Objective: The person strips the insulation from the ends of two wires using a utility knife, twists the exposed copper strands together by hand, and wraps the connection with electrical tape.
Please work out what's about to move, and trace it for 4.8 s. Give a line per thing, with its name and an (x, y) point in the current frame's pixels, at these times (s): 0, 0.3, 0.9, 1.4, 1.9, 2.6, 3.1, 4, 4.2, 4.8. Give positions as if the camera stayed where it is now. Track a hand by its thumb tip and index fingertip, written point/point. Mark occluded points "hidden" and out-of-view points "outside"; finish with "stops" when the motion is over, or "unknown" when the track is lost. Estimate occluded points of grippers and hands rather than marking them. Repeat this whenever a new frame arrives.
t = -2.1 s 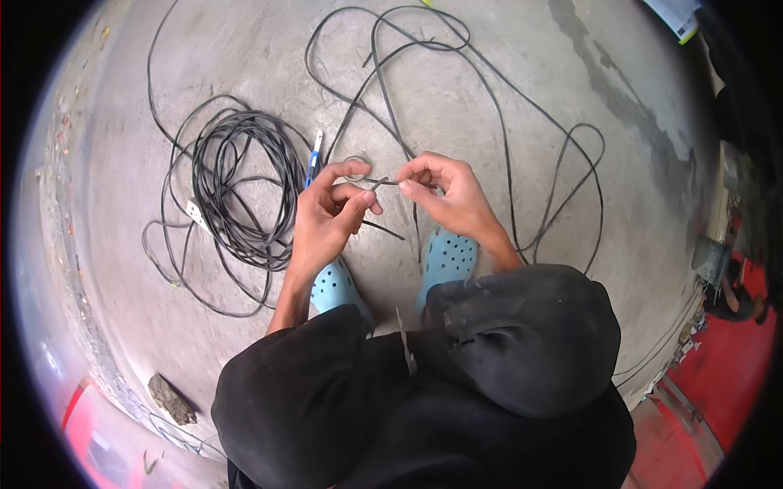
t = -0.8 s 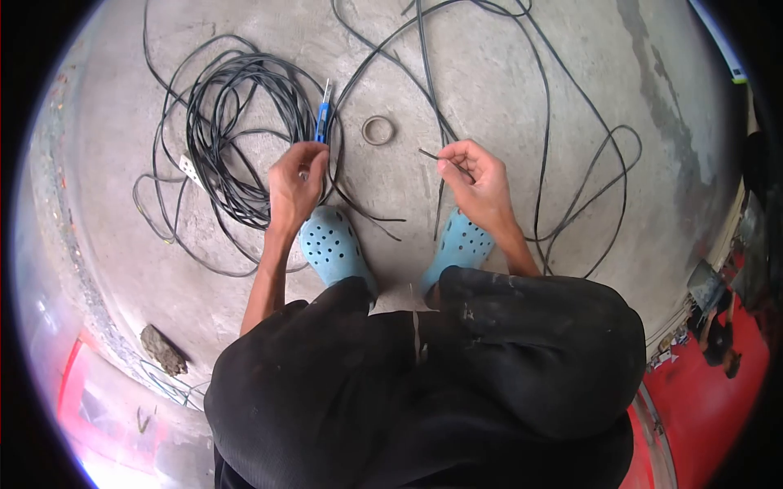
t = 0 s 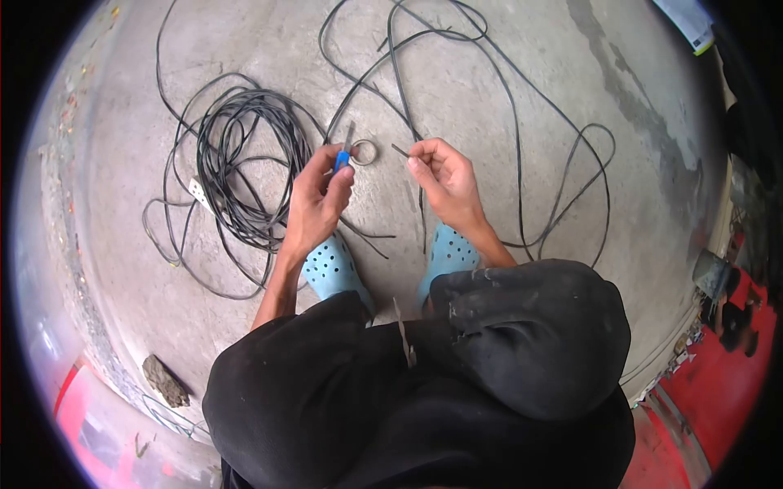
blue utility knife: (341, 160) (384, 177) (397, 177) (396, 176) (398, 172) (396, 167) (393, 167) (394, 168) (391, 165) (397, 173)
left hand: (351, 169)/(356, 156) (388, 189)/(388, 163) (396, 186)/(396, 150) (396, 182)/(395, 154) (397, 181)/(396, 154) (397, 175)/(389, 155) (395, 176)/(390, 152) (392, 179)/(387, 166) (391, 174)/(385, 161) (395, 182)/(394, 161)
right hand: (410, 162)/(410, 158) (410, 160)/(411, 155) (413, 164)/(412, 168) (411, 166)/(413, 170) (411, 164)/(417, 167) (409, 161)/(414, 167) (404, 162)/(410, 166) (400, 170)/(403, 173) (397, 164)/(403, 167) (408, 165)/(412, 171)

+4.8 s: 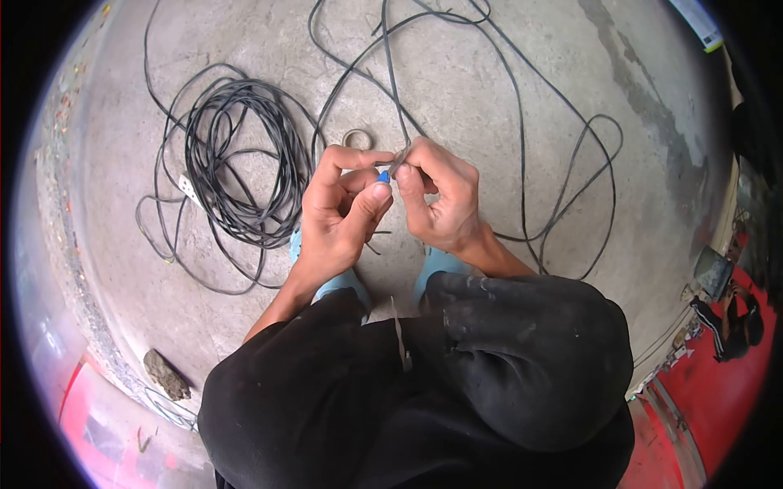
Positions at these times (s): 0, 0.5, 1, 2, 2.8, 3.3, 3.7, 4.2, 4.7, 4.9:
blue utility knife: (384, 177) (382, 175) (384, 186) (382, 177) (377, 180) (382, 185) (381, 183) (378, 184) (355, 138) (346, 179)
black electrical cable end: (391, 163) (388, 166) (392, 170) (387, 163) (384, 172) (390, 168) (391, 169) (391, 168) (411, 155) (397, 161)
left hand: (384, 185)/(384, 159) (384, 184)/(380, 168) (383, 195)/(386, 162) (382, 187)/(380, 160) (377, 184)/(369, 169) (383, 194)/(381, 161) (381, 189)/(378, 165) (374, 187)/(377, 166) (357, 141)/(355, 125) (383, 159)/(379, 152)
right hand: (399, 165)/(404, 171) (394, 170)/(399, 184) (404, 169)/(403, 199) (394, 169)/(395, 186) (397, 169)/(402, 205) (409, 156)/(419, 197) (406, 158)/(418, 202) (408, 153)/(423, 198) (424, 146)/(436, 185) (410, 156)/(414, 197)

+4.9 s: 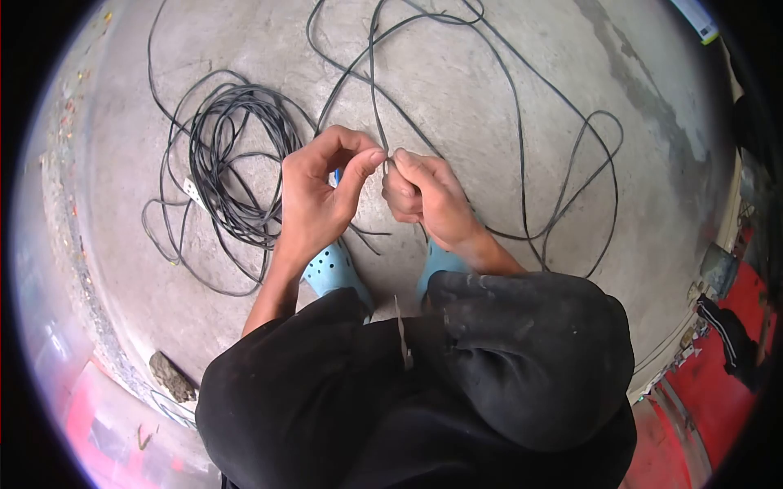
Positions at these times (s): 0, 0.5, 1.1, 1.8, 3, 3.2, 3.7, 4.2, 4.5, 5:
blue utility knife: (339, 175) (323, 145) (323, 145) (323, 145) (366, 153) (365, 165) (362, 170) (369, 162) (367, 162) (358, 143)
black electrical cable end: (389, 158) (375, 179) (374, 187) (379, 142) (408, 125) (410, 126) (401, 140) (406, 145) (402, 140) (376, 145)
left hand: (375, 155)/(371, 149) (360, 150)/(361, 173) (374, 164)/(376, 166) (334, 138)/(340, 143) (358, 186)/(365, 153) (351, 186)/(360, 176) (346, 181)/(348, 172) (352, 179)/(354, 173) (354, 177)/(358, 170) (347, 162)/(348, 149)
right hand: (402, 152)/(406, 192) (380, 188)/(378, 187) (377, 193)/(380, 192) (382, 150)/(373, 126) (407, 139)/(393, 133) (407, 143)/(393, 136) (401, 160)/(384, 145) (397, 156)/(402, 149) (398, 147)/(402, 143) (377, 157)/(384, 154)

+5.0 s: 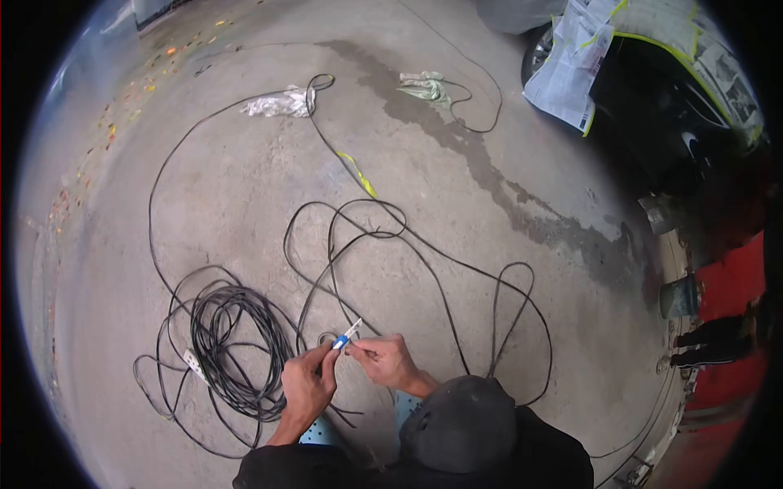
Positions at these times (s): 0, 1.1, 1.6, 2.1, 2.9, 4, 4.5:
left hand: (333, 352)/(333, 345) (345, 353)/(345, 340) (345, 357)/(344, 345) (346, 355)/(343, 344) (335, 345)/(340, 346) (355, 353)/(349, 328) (352, 350)/(342, 330)
right hand: (351, 348)/(354, 347) (359, 342)/(357, 338) (351, 351)/(355, 350) (351, 350)/(354, 349) (358, 340)/(359, 334) stops

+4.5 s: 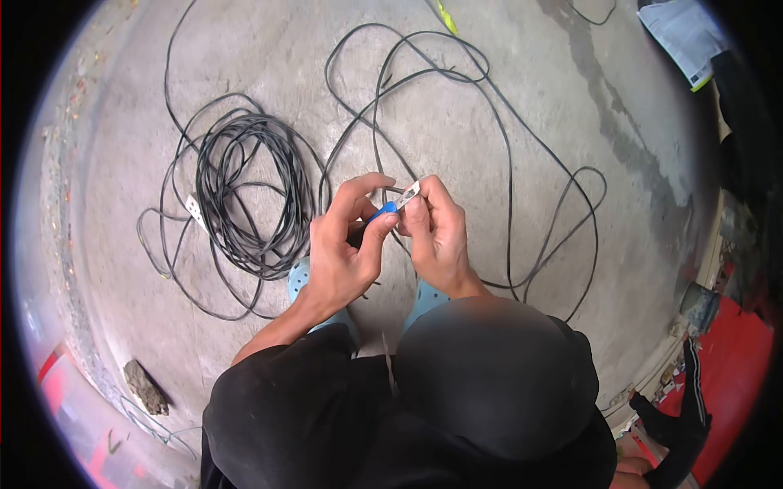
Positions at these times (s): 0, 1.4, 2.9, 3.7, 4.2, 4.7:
blue utility knife: (388, 209) (385, 210) (379, 213) (375, 226) (344, 191) (359, 188)
black electrical cable end: (400, 191) (400, 191) (392, 195) (392, 205) (395, 198) (399, 208)
left hand: (391, 215)/(384, 181) (385, 217)/(379, 183) (382, 218)/(375, 181) (366, 212)/(387, 200) (369, 185)/(373, 174) (386, 204)/(396, 196)
right hand: (410, 198)/(409, 209) (410, 194)/(414, 194) (397, 211)/(402, 206) (399, 213)/(393, 214) (399, 207)/(399, 207) (404, 217)/(403, 216)

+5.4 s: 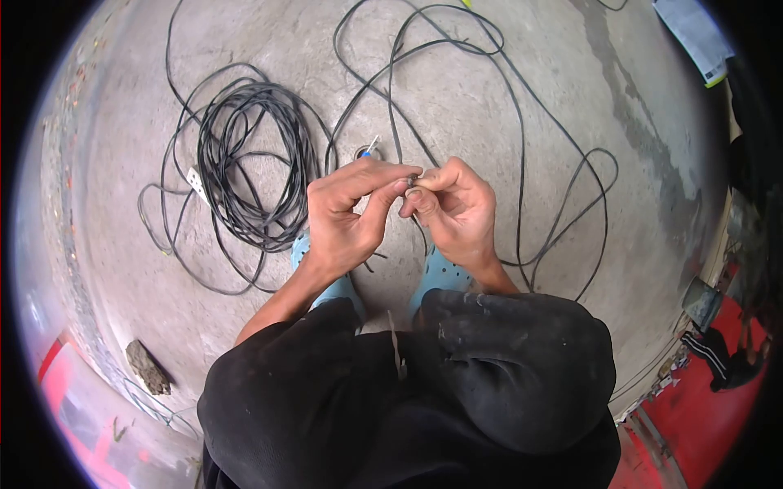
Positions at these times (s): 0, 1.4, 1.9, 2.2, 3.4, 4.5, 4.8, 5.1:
black electrical cable end: (411, 183) (398, 169) (412, 186) (405, 195) (378, 214) (400, 179) (406, 184) (434, 169)
left hand: (398, 181)/(412, 171) (383, 172)/(378, 162) (411, 208)/(405, 178) (377, 195)/(390, 194) (346, 187)/(322, 220) (389, 170)/(381, 179) (399, 171)/(389, 186) (359, 196)/(347, 202)
right hand: (412, 193)/(421, 192) (412, 177)/(398, 165) (422, 185)/(409, 195) (409, 202)/(400, 205) (396, 216)/(391, 207) (402, 189)/(403, 182) (408, 191)/(409, 180) (437, 179)/(433, 172)

